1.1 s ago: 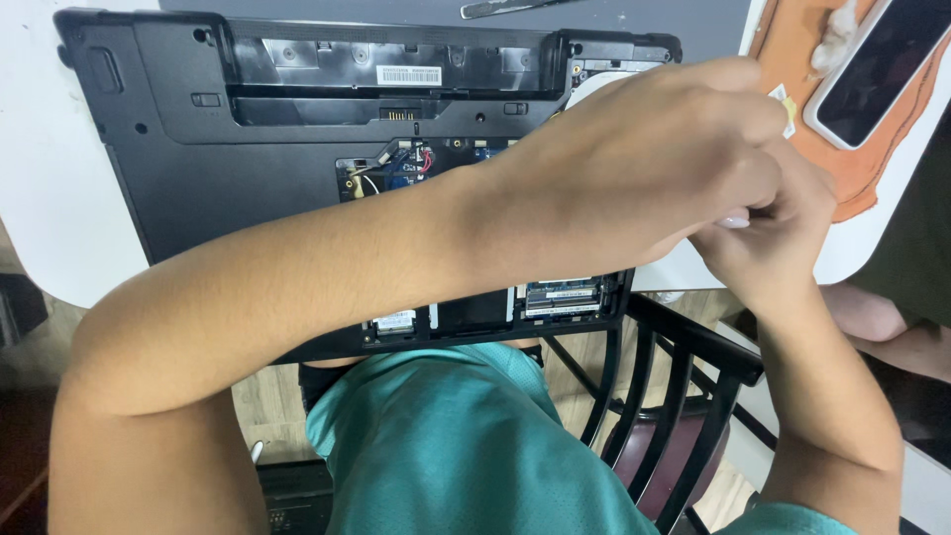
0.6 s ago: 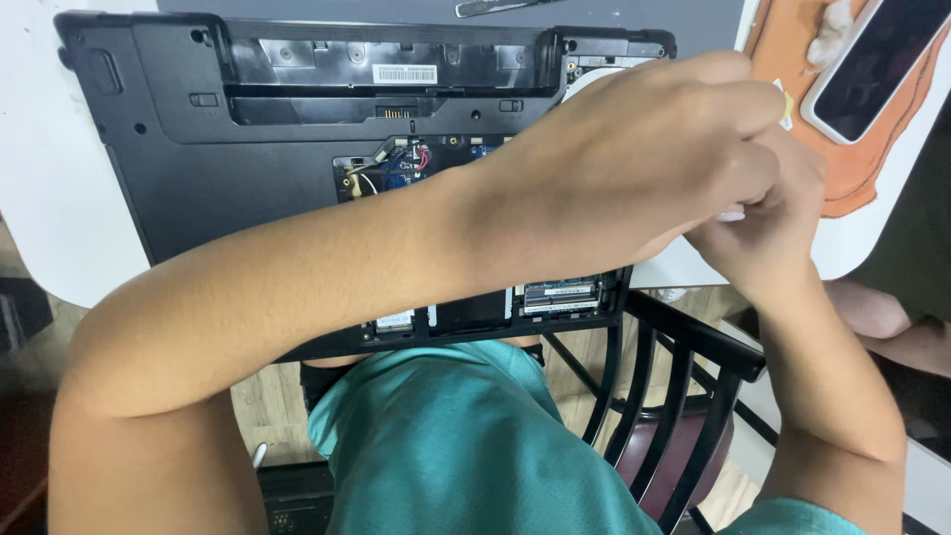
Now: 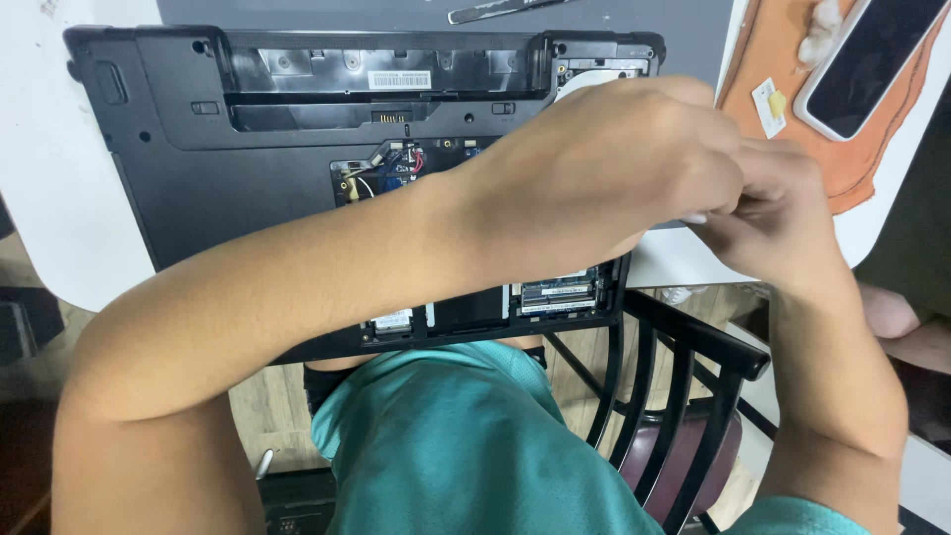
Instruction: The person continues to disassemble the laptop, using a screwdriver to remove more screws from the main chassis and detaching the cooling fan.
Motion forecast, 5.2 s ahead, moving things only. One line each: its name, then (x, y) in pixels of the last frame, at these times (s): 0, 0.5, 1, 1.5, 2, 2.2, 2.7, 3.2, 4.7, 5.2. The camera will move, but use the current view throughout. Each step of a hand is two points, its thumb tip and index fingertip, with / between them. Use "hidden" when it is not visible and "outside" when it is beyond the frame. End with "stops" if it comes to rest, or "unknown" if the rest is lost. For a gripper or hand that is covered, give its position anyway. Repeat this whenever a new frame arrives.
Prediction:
left hand: (655, 185)/(642, 215) (693, 189)/(633, 206) (668, 163)/(684, 189) (659, 165)/(652, 196) (667, 156)/(661, 186) (676, 179)/(653, 199) (681, 184)/(702, 215) (662, 171)/(663, 191) (642, 188)/(658, 207) (631, 187)/(677, 222)
right hand: (694, 199)/(713, 225) (690, 192)/(685, 219) (675, 170)/(696, 177) (679, 159)/(694, 182) (677, 164)/(681, 183) (665, 191)/(684, 208) (676, 188)/(661, 175) (674, 178)/(671, 158) (680, 182)/(699, 210) (679, 186)/(678, 220)

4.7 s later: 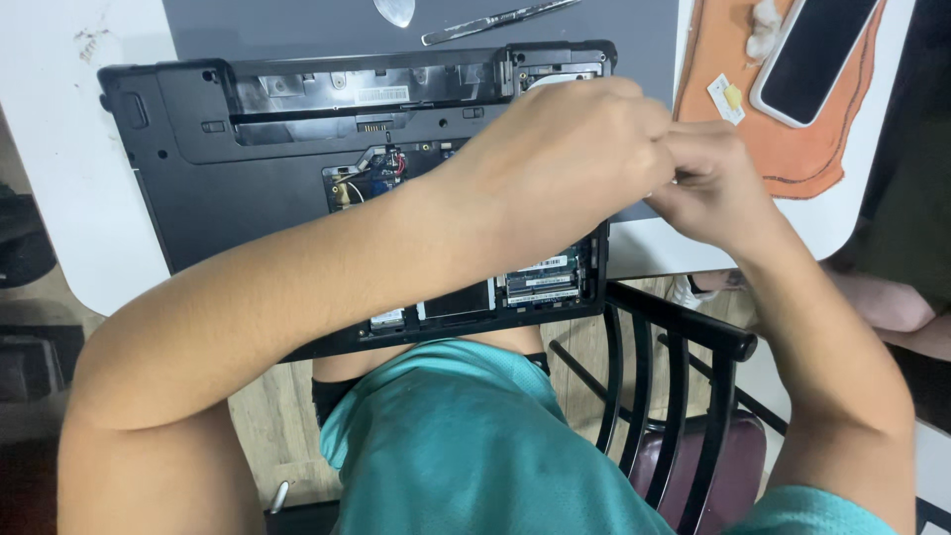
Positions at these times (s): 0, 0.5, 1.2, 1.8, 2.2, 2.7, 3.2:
green precision screwdriver: hidden hidden hidden (690, 212) (655, 185) (633, 196) (608, 190)
left hand: (599, 169)/(615, 185) (589, 169)/(633, 198) (607, 143)/(649, 193) (322, 260)/(313, 245) (266, 278)/(264, 271) (267, 289)/(273, 286) (270, 308)/(276, 302)
right hand: (645, 170)/(663, 193) (646, 175)/(647, 205) (622, 176)/(632, 175) (658, 215)/(672, 200) (628, 192)/(637, 181) (666, 189)/(606, 170) (704, 203)/(628, 184)

